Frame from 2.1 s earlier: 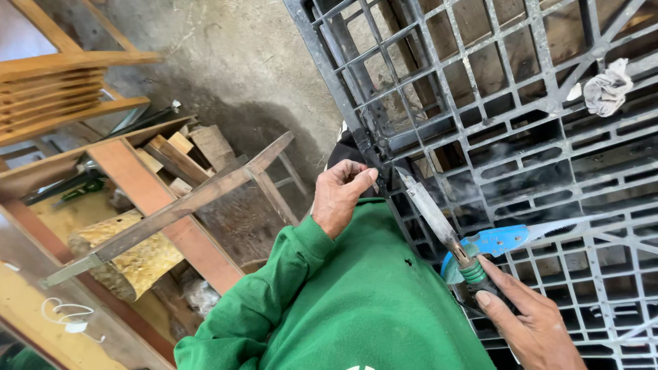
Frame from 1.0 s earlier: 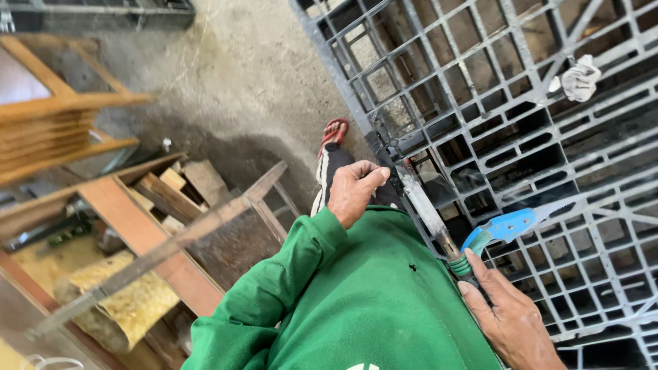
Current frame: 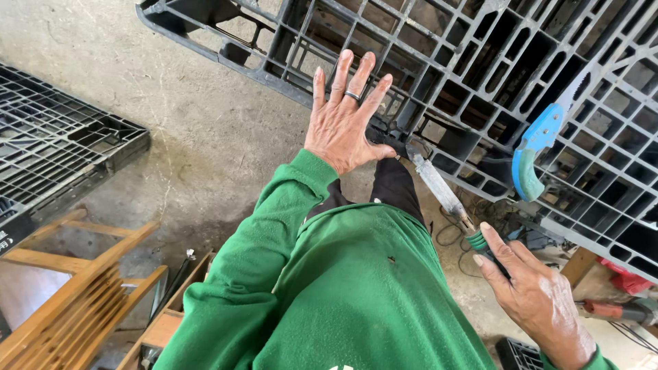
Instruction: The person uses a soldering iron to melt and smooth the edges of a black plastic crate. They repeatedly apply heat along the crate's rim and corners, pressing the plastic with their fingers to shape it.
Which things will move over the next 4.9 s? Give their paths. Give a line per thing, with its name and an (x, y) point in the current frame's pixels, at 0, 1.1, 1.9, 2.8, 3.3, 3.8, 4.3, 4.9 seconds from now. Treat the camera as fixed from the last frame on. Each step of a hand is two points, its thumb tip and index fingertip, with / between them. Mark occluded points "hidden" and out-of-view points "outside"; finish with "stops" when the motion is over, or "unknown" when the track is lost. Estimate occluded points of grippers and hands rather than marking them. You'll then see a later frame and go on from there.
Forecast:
soldering iron with green and black handle: (470, 230) (483, 245) (473, 226) (510, 185) (514, 179) (517, 197) (509, 196) (507, 189)
left hand: (391, 159)/(389, 76) (380, 158)/(384, 74) (351, 73)/(347, 38) (351, 54)/(334, 34) (349, 53)/(335, 40) stops
right hand: (477, 263)/(486, 224) (488, 279)/(483, 264) (486, 251)/(488, 221) (544, 205)/(523, 175) (539, 203)/(521, 169) (543, 221)/(525, 186) (533, 221)/(518, 186) (532, 213)/(515, 182)

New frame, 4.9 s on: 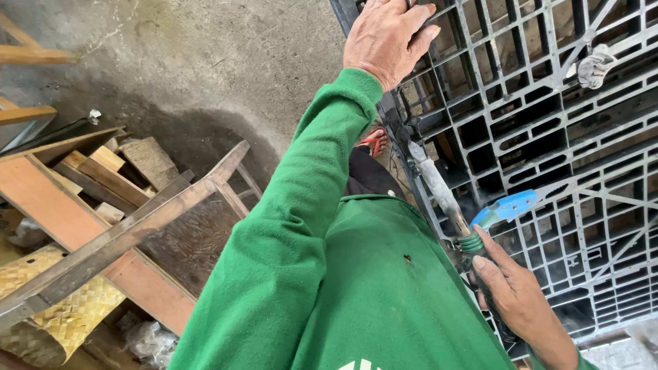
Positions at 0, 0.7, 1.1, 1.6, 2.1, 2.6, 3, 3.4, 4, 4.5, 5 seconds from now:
soldering iron with green and black handle: (466, 233) (465, 234) (466, 234) (469, 232) (454, 241) (452, 237) (456, 240) (453, 229) (455, 212) (455, 209) (405, 215)
right hand: (475, 262)/(474, 232) (472, 261)/(476, 231) (472, 260)/(477, 231) (471, 260)/(483, 227) (464, 275)/(468, 243) (461, 266)/(466, 232) (464, 267)/(467, 235) (462, 259)/(464, 226) (466, 244)/(467, 209) (460, 240)/(467, 208) (399, 246)/(417, 224)

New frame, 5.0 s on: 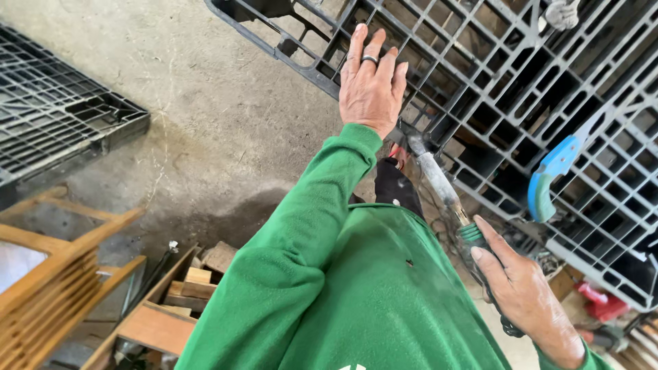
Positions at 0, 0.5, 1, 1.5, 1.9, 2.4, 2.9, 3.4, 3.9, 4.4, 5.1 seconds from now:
soldering iron with green and black handle: (464, 221) (434, 232) (434, 247) (419, 246) (416, 242) (410, 239) (413, 238) (456, 231) (503, 207) (533, 188) (525, 184)
left hand: (402, 64)/(392, 50) (404, 69)/(397, 49) (392, 148)/(404, 126) (398, 144)/(397, 127) (398, 145)/(398, 125) (398, 145)/(399, 115) (397, 143)/(398, 115) (397, 145)/(400, 116) (389, 151)/(388, 148) (368, 145)/(396, 145) (361, 149)/(400, 144)
right hand: (473, 252)/(480, 222) (434, 263)/(450, 232) (428, 288)/(445, 254) (413, 282)/(432, 250) (411, 277)/(429, 245) (400, 269)/(426, 237) (407, 272)/(426, 240) (466, 268)/(473, 232) (526, 242)/(521, 204) (569, 215)/(547, 177) (557, 210)/(534, 171)

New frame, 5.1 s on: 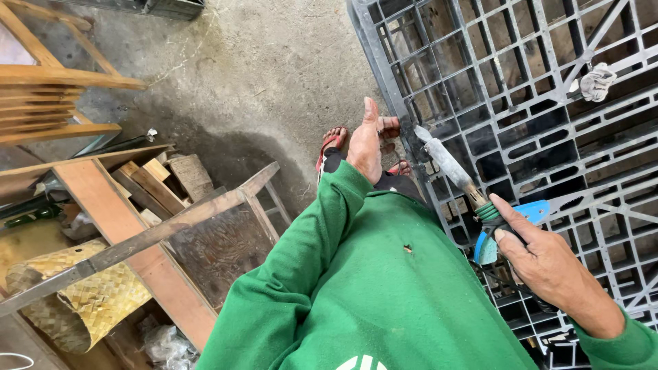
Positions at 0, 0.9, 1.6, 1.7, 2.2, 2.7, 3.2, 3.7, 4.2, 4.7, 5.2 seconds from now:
soldering iron with green and black handle: (481, 203) (465, 218) (468, 208) (468, 207) (469, 206) (454, 209) (423, 229) (418, 225) (420, 220) (429, 208) (439, 192)
left hand: (364, 101)/(399, 123) (361, 96)/(399, 126) (360, 99)/(400, 124) (360, 98)/(400, 124) (362, 93)/(399, 125) (369, 85)/(394, 122) (371, 85)/(395, 125) (371, 84)/(393, 123) (369, 84)/(392, 122) (367, 84)/(395, 123) (363, 85)/(396, 124)
right hand: (494, 236)/(494, 198) (475, 249)/(480, 214) (481, 239)/(480, 208) (481, 238)/(480, 207) (478, 237)/(482, 205) (459, 244)/(472, 207) (424, 263)/(439, 236) (412, 257)/(433, 229) (417, 252)/(435, 224) (421, 241)/(442, 206) (435, 255)/(440, 201)

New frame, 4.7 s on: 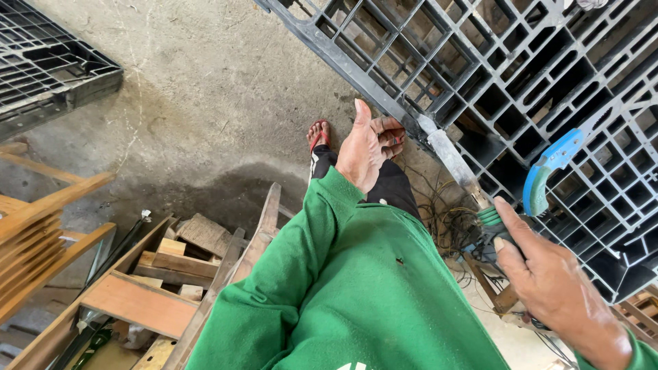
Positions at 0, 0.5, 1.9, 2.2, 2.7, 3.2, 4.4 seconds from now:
soldering iron with green and black handle: (484, 207) (490, 191) (498, 175) (486, 176) (513, 203) (483, 218) (546, 186)
left hand: (354, 105)/(398, 126) (351, 107)/(399, 126) (357, 120)/(399, 126) (362, 125)/(401, 126) (356, 117)/(386, 115) (363, 110)/(397, 114) (402, 126)/(405, 122)
right hand: (494, 246)/(496, 199) (517, 257)/(499, 202) (537, 248)/(508, 186) (539, 253)/(495, 190) (527, 253)/(530, 210) (502, 260)/(501, 219) (581, 228)/(562, 187)

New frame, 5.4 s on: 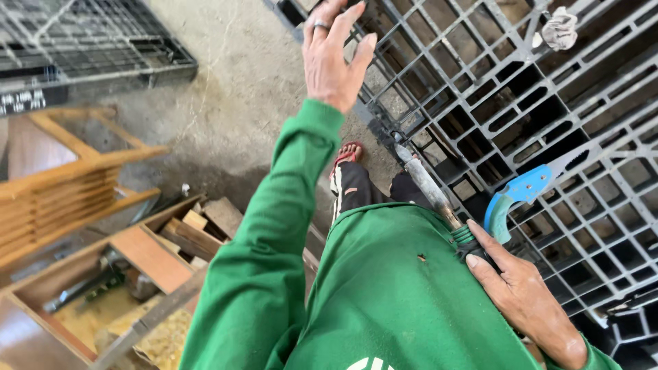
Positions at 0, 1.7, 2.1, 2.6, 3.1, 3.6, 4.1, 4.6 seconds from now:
soldering iron with green and black handle: (456, 226) (418, 242) (408, 240) (400, 237) (402, 234) (404, 238) (410, 236) (400, 252)
left hand: (372, 40)/(358, 9) (400, 31)/outside (404, 52)/(405, 4) (405, 90)/(426, 51) (403, 86)/(400, 89) (406, 93)/(401, 91) stops
right hand: (469, 260)/(471, 224) (415, 275)/(436, 249) (402, 269)/(424, 244) (391, 265)/(415, 240) (395, 266)/(417, 240) (396, 266)/(419, 240) (403, 267)/(424, 240) (389, 283)/(414, 257)

